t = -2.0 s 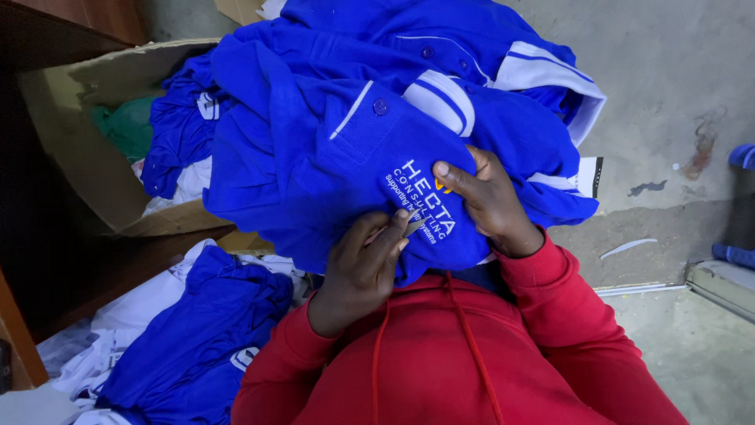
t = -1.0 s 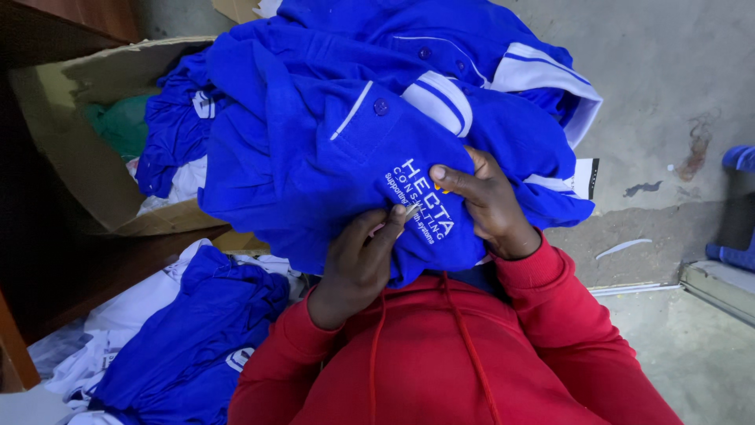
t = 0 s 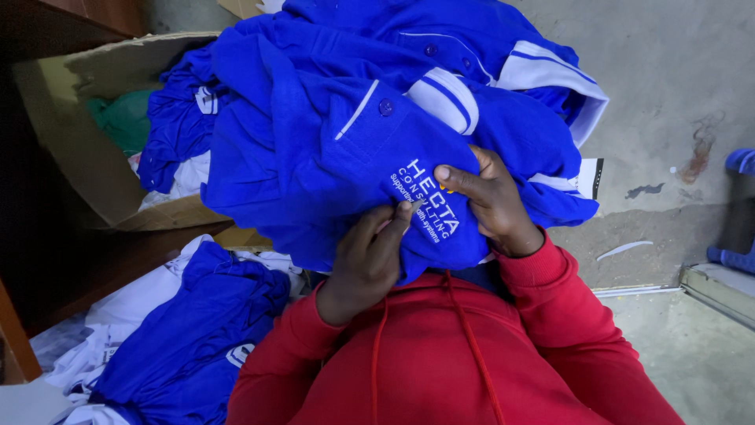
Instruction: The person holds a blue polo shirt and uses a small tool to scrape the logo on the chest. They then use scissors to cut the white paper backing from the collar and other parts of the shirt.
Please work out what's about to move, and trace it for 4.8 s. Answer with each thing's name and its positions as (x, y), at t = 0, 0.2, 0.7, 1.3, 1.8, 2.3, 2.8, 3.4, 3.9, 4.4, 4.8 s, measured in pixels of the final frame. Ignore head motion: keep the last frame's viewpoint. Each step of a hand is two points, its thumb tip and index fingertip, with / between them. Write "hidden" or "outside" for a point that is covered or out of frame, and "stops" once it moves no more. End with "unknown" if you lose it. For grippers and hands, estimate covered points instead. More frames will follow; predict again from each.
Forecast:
blue polo shirt with chest logo: (356, 177) (356, 176) (351, 175) (354, 171) (361, 161) stops
pink thread snips: (412, 209) (410, 212) (401, 216) (427, 227) (422, 194) (420, 193) (420, 193) (420, 188) (421, 184) (425, 202) (426, 199)
left hand: (406, 232)/(413, 211) (407, 233)/(412, 211) (401, 232)/(397, 204) (439, 240)/(437, 213) (428, 212)/(426, 188) (422, 211)/(421, 188) (419, 213)/(418, 191) (425, 207)/(425, 190) (421, 203)/(419, 187) (432, 218)/(427, 197) (431, 216)/(427, 193)
right hand: (437, 179)/(439, 178) (433, 175)/(436, 173) (442, 189)/(438, 164) (448, 161)/(442, 151) (441, 150)/(441, 143) (440, 160)/(443, 147) (441, 162)/(442, 148) (438, 163)/(439, 150) (439, 165)/(442, 146) (431, 163)/(447, 160) (432, 157)/(451, 160)

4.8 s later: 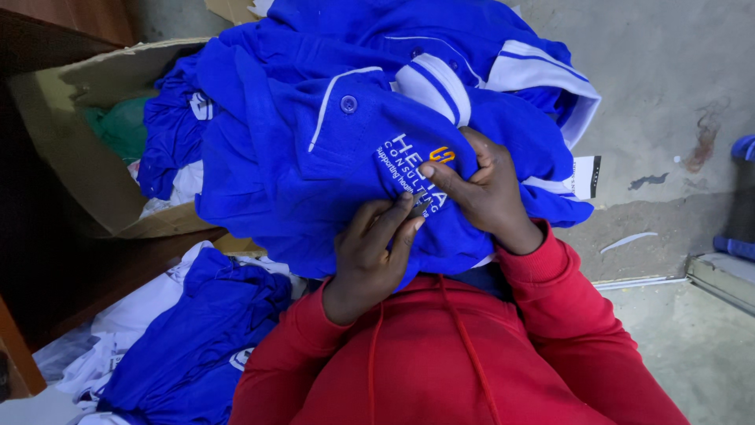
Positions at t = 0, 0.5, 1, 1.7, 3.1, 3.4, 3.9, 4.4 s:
left hand: (421, 226)/(416, 203) (421, 220)/(417, 202) (415, 220)/(412, 201) (415, 232)/(412, 208) (423, 223)/(420, 203) (421, 221)/(420, 202) (420, 224)/(419, 204) (432, 240)/(429, 217)
right hand: (420, 166)/(439, 169) (422, 168)/(443, 171) (421, 167)/(442, 172) (423, 161)/(444, 172) (430, 160)/(427, 150) stops

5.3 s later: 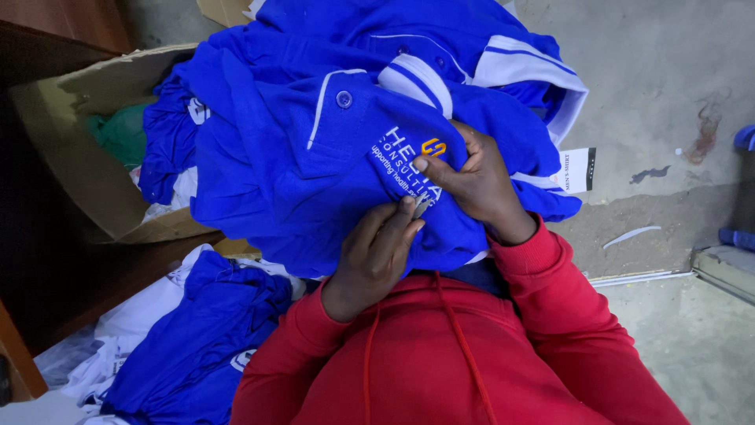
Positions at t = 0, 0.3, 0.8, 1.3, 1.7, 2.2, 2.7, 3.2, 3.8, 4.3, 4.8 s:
pink thread snips: (418, 209) (417, 208) (415, 206) (414, 209) (419, 207) (423, 205) (404, 225) (400, 222) (400, 222) (399, 220) (398, 216)
left hand: (422, 228)/(418, 206) (420, 227)/(420, 208) (400, 220)/(414, 198) (403, 225)/(418, 213) (399, 215)/(415, 212) (403, 227)/(422, 209) (400, 245)/(402, 223) (397, 244)/(397, 220) stops
right hand: (419, 167)/(421, 141) (418, 169)/(419, 146) (412, 174)/(417, 158) (415, 170)/(418, 158) (416, 176)/(417, 161) (414, 173)/(421, 169) (422, 169)/(409, 153) stops

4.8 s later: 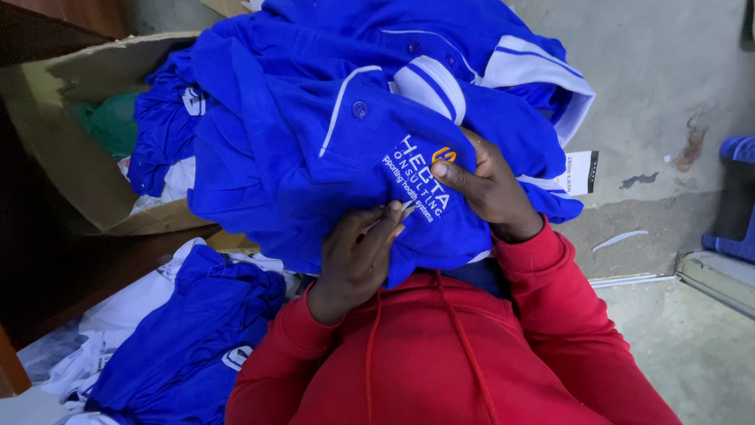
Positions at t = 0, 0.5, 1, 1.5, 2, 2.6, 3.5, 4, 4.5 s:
blue polo shirt with chest logo: (349, 172) (349, 171) (347, 173) (346, 174) (346, 173) (343, 174) (352, 179) (337, 176) (328, 178)
pink thread snips: (403, 210) (396, 211) (395, 205) (393, 203) (396, 193) (393, 191) (293, 160) hidden hidden
left hand: (402, 233)/(404, 212) (400, 232)/(394, 205) (394, 228)/(395, 202) (392, 227)/(394, 201) (397, 216)/(399, 194) (397, 216)/(397, 194) (302, 136)/(266, 90) (203, 127)/(198, 100) (404, 134)/(392, 106)
right hand: (432, 166)/(420, 143) (433, 171)/(419, 142) (434, 178)/(420, 140) (434, 180)/(420, 142) (436, 174)/(423, 138) (433, 175)/(422, 139) (445, 153)/(429, 157) (443, 146)/(414, 170) (450, 191)/(436, 174)

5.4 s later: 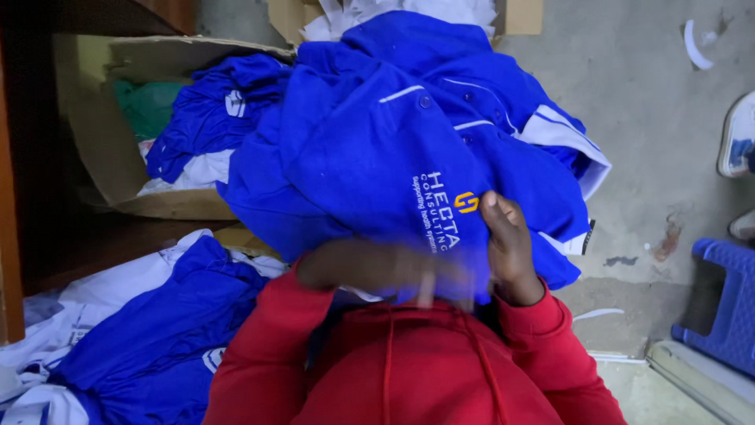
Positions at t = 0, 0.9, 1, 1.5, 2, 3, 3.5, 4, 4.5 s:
blue polo shirt with chest logo: (372, 189) (381, 184) (382, 184) (385, 187) (380, 190) (417, 179) (396, 198) (373, 203) (392, 188)
pink thread snips: hidden (371, 184) (383, 203) (367, 169) (384, 200) outside outside outside hidden
purple lighter: hidden hidden hidden hidden hidden outside outside (254, 225) (403, 236)
left hand: (424, 290)/(459, 290) (405, 210)/(398, 211) (408, 209)/(410, 206) (407, 186)/(405, 182) (407, 199)/(416, 200) outside outside (228, 236)/(238, 211) (398, 222)/(411, 258)
right hand: (492, 206)/(469, 217) (472, 199)/(456, 215) (471, 199)/(454, 216) (469, 206)/(454, 219) (521, 191)/(452, 203) (495, 184)/(480, 166) (506, 190)/(491, 212) (424, 217)/(411, 212) (551, 206)/(516, 204)

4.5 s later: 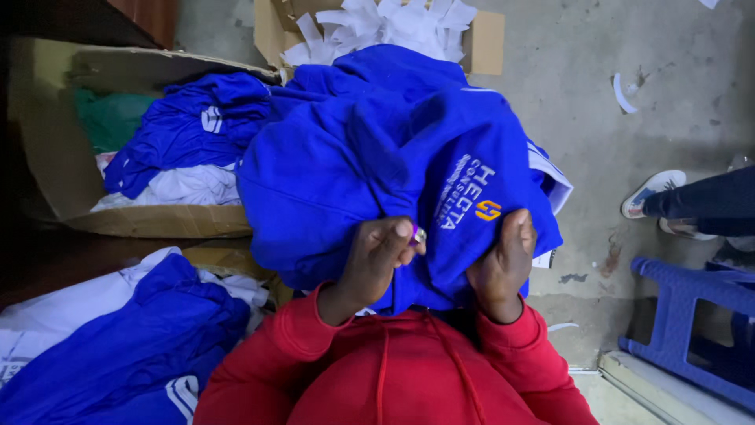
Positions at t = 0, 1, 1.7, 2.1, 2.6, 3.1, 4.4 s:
blue polo shirt with chest logo: (395, 195) (404, 197) (404, 188) (404, 188) (406, 192) (398, 195) (380, 209)
purple lighter: (416, 235) hidden hidden hidden hidden hidden outside
left hand: (412, 222)/(419, 259) (439, 212)/(428, 246) (460, 172)/(441, 209) (464, 195)/(441, 219) (470, 221)/(447, 240) (444, 229)/(423, 249) (386, 238)/(389, 227)
right hand: (540, 214)/(509, 212) (549, 223)/(513, 221) (543, 227)/(504, 225) (537, 228)/(499, 228) (532, 233)/(495, 237) (534, 228)/(510, 251) (415, 296)/(412, 300)

